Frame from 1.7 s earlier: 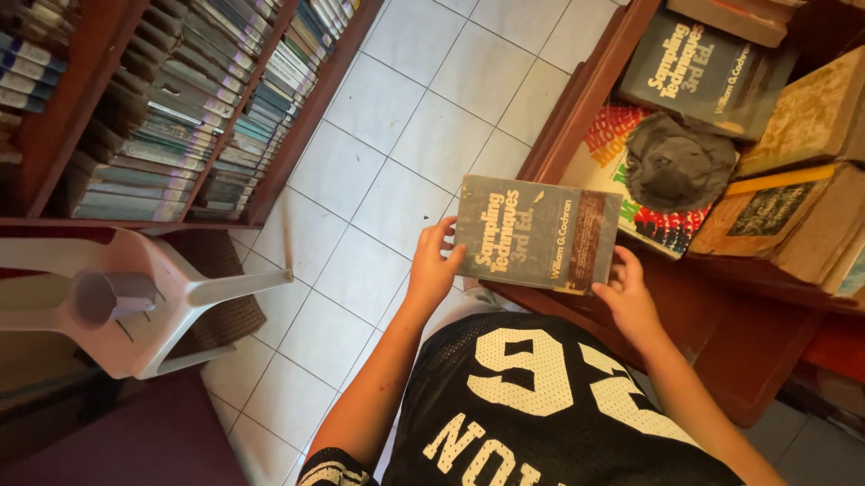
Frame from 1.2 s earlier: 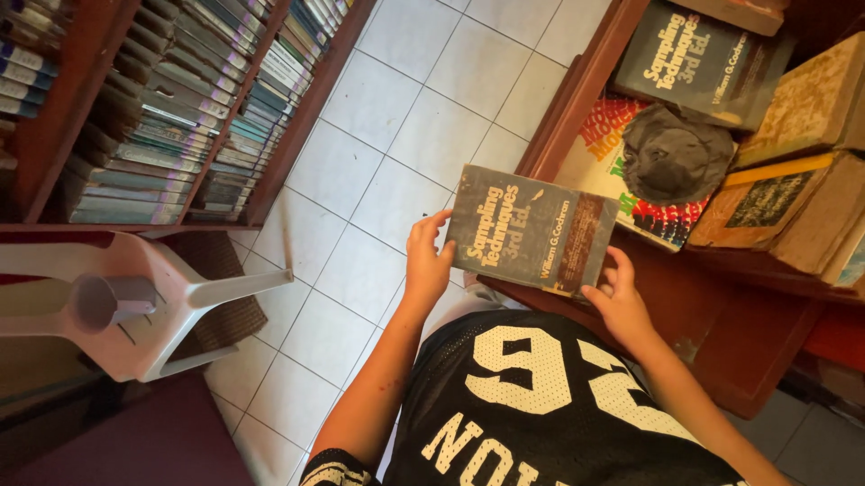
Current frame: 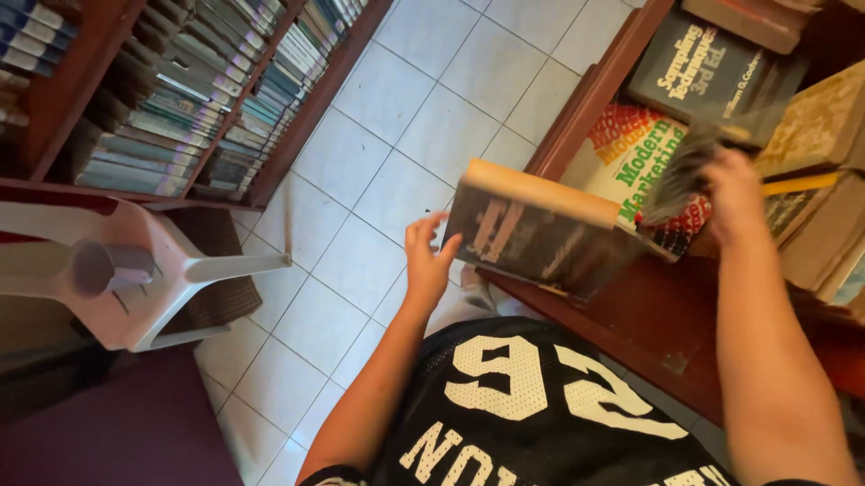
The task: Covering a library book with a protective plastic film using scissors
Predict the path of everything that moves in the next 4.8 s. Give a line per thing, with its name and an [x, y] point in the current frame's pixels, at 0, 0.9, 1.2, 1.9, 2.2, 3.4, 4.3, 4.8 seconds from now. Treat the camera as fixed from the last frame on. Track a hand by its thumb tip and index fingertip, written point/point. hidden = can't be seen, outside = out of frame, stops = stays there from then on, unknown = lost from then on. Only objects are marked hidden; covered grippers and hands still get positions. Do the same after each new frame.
worn grey Sampling Techniques book: [538, 240] [539, 213] [529, 219] [526, 213] [522, 215] [526, 214] [521, 207] [529, 218]
dark grey cloth: [687, 173] [565, 175] [479, 216] [476, 189] [539, 138] [498, 213] [482, 175] [556, 192]
left hand: [457, 237]/[444, 214] [484, 250]/[472, 219] [485, 272]/[471, 238] [472, 262]/[457, 237] [476, 262]/[461, 238] stops
right hand: [701, 167]/[703, 155] [518, 182]/[523, 143] [452, 271]/[433, 234] [439, 218]/[430, 196] [498, 126]/[497, 105] [464, 250]/[453, 214] [446, 191]/[434, 164] [530, 221]/[508, 184]

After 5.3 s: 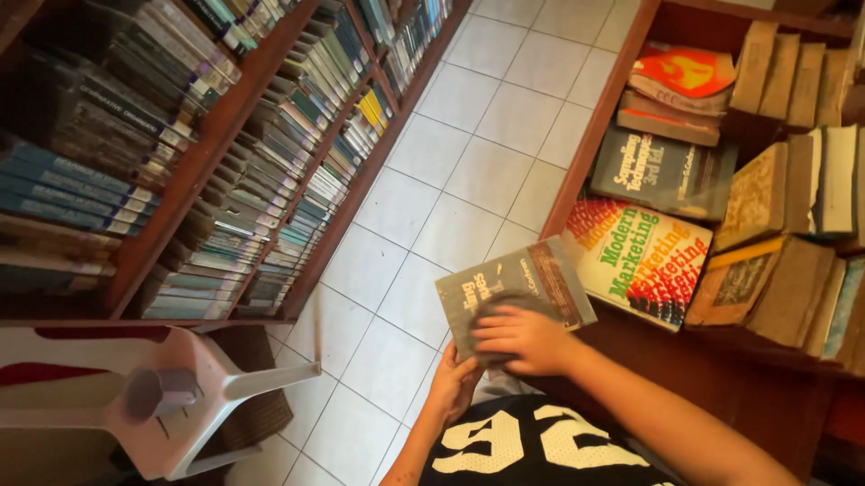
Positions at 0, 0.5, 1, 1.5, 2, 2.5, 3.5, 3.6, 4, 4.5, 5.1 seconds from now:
worn grey Sampling Techniques book: [515, 300] [510, 315] [516, 309] [512, 310] [516, 310] [512, 311] [521, 302] [535, 300] [532, 306] [541, 319] [534, 329]
dark grey cloth: [511, 328] [497, 323] [555, 280] [545, 261] [492, 289] [575, 231] [655, 288] [654, 286] [571, 303] [577, 329] [518, 305]
left hand: [480, 363]/[469, 334] [450, 323]/[477, 324] [477, 337]/[487, 336] [488, 353]/[486, 335] [490, 355]/[488, 338] [469, 347]/[436, 319] [504, 345]/[497, 328] [502, 342]/[499, 324] [506, 350]/[500, 330] [512, 365]/[505, 340] [488, 339]/[487, 336]
right hand: [505, 365]/[474, 345] [494, 355]/[467, 329] [530, 305]/[515, 274] [520, 277]/[504, 248] [491, 315]/[461, 293] [580, 231]/[572, 206] [670, 282]/[675, 248] [653, 297]/[649, 254] [569, 298]/[552, 282] [606, 345]/[561, 323] [499, 327]/[481, 300]

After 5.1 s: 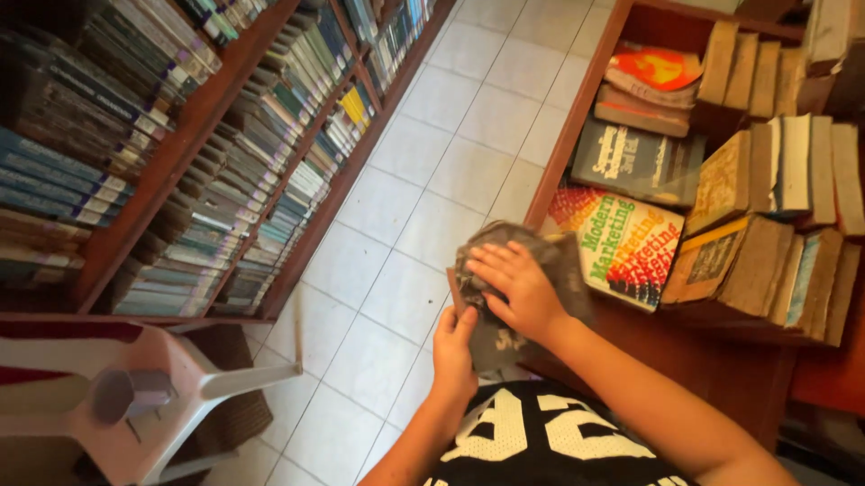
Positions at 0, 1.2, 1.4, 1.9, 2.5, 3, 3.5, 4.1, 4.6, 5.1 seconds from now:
worn grey Sampling Techniques book: [518, 300] [509, 304] [511, 302] [509, 304] [506, 307] [514, 316] [529, 340] [256, 315] outside outside
dark grey cloth: [503, 267] [545, 261] [480, 310] [537, 264] [547, 256] [532, 263] [650, 245] hidden hidden hidden
left hand: [473, 311]/[472, 308] [452, 318]/[448, 310] [430, 312]/[451, 309] [449, 320]/[452, 315] [445, 317]/[450, 317] [457, 308]/[453, 300] [479, 368]/[469, 342] [216, 364]/[251, 304] unknown
right hand: [484, 296]/[467, 269] [511, 279]/[502, 253] [459, 341]/[440, 320] [504, 277]/[501, 250] [526, 272]/[519, 246] [502, 272]/[495, 252] [575, 289]/[563, 251] [328, 335]/[324, 335] [74, 225]/[36, 208] outside

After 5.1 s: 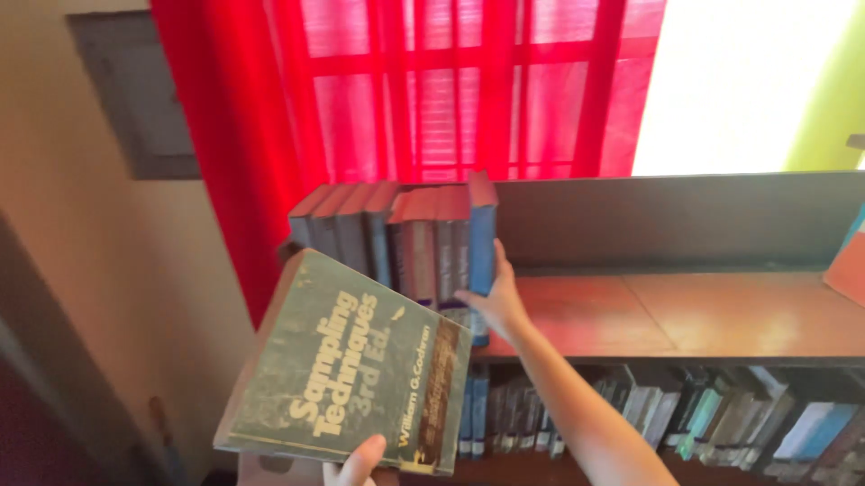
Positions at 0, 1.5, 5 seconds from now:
worn grey Sampling Techniques book: [351, 367] [482, 256] hidden
blue hardcover book: [481, 257] [510, 255] hidden
left hand: [373, 462]/[382, 447] [483, 309]/[475, 302] unknown
right hand: [457, 293]/[500, 242] [496, 289]/[516, 253] unknown

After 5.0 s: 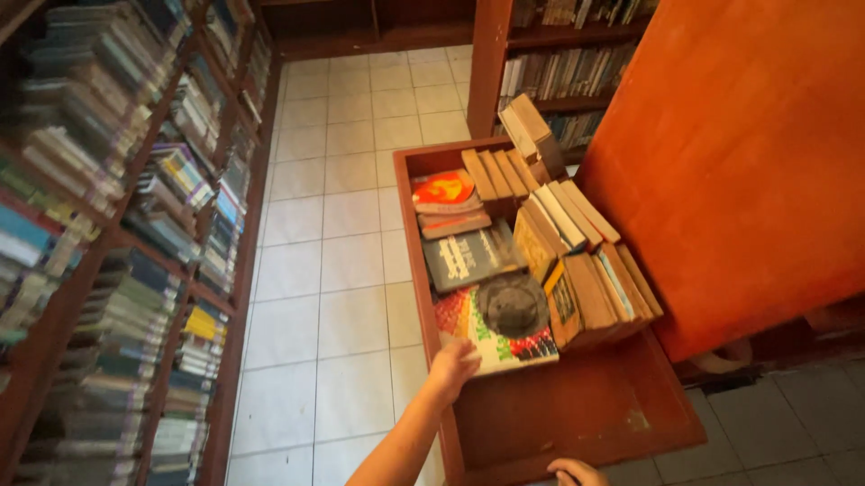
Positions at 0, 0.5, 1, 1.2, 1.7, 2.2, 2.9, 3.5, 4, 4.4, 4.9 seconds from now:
grey Sampling Techniques book: [472, 255] [482, 256] [489, 276] [478, 336] [470, 420] [497, 441] [497, 442] [498, 448] stops
left hand: [467, 339]/[471, 341] [443, 268]/[453, 278] [442, 298]/[441, 298] [420, 367]/[426, 357] [410, 443]/[419, 428] [434, 470]/[431, 452] outside/[419, 477] outside/[418, 479] outside/[421, 475] outside/[428, 483] outside/[419, 476]

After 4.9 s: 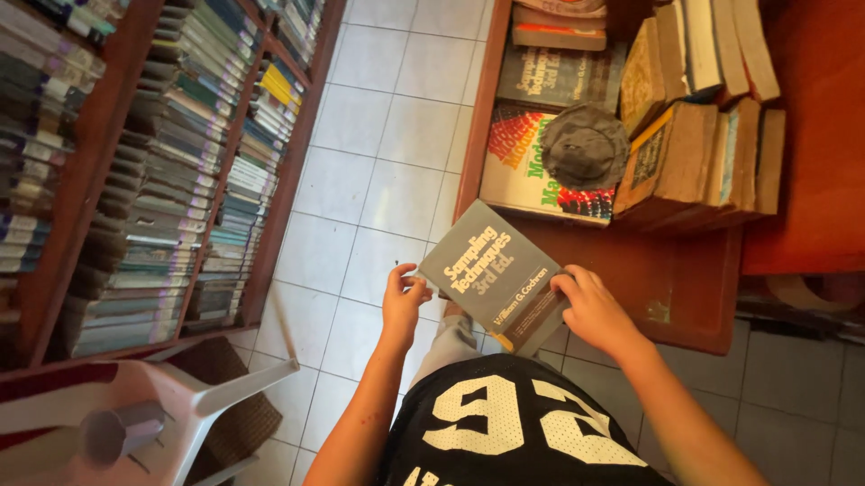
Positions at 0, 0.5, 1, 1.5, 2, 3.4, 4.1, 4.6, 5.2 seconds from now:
piece of clear tape: hidden hidden hidden hidden hidden outside [862, 442] [658, 388] [571, 342]
left hand: [421, 282]/[414, 267] [415, 278]/[413, 266] [449, 246]/[438, 262] [646, 342]/[667, 339] outside outside [837, 437]/[838, 430] [654, 407]/[657, 389] [560, 372]/[546, 349]
right hand: [573, 311]/[554, 288] [567, 304]/[558, 267] [625, 282]/[612, 285] outside outside outside unknown

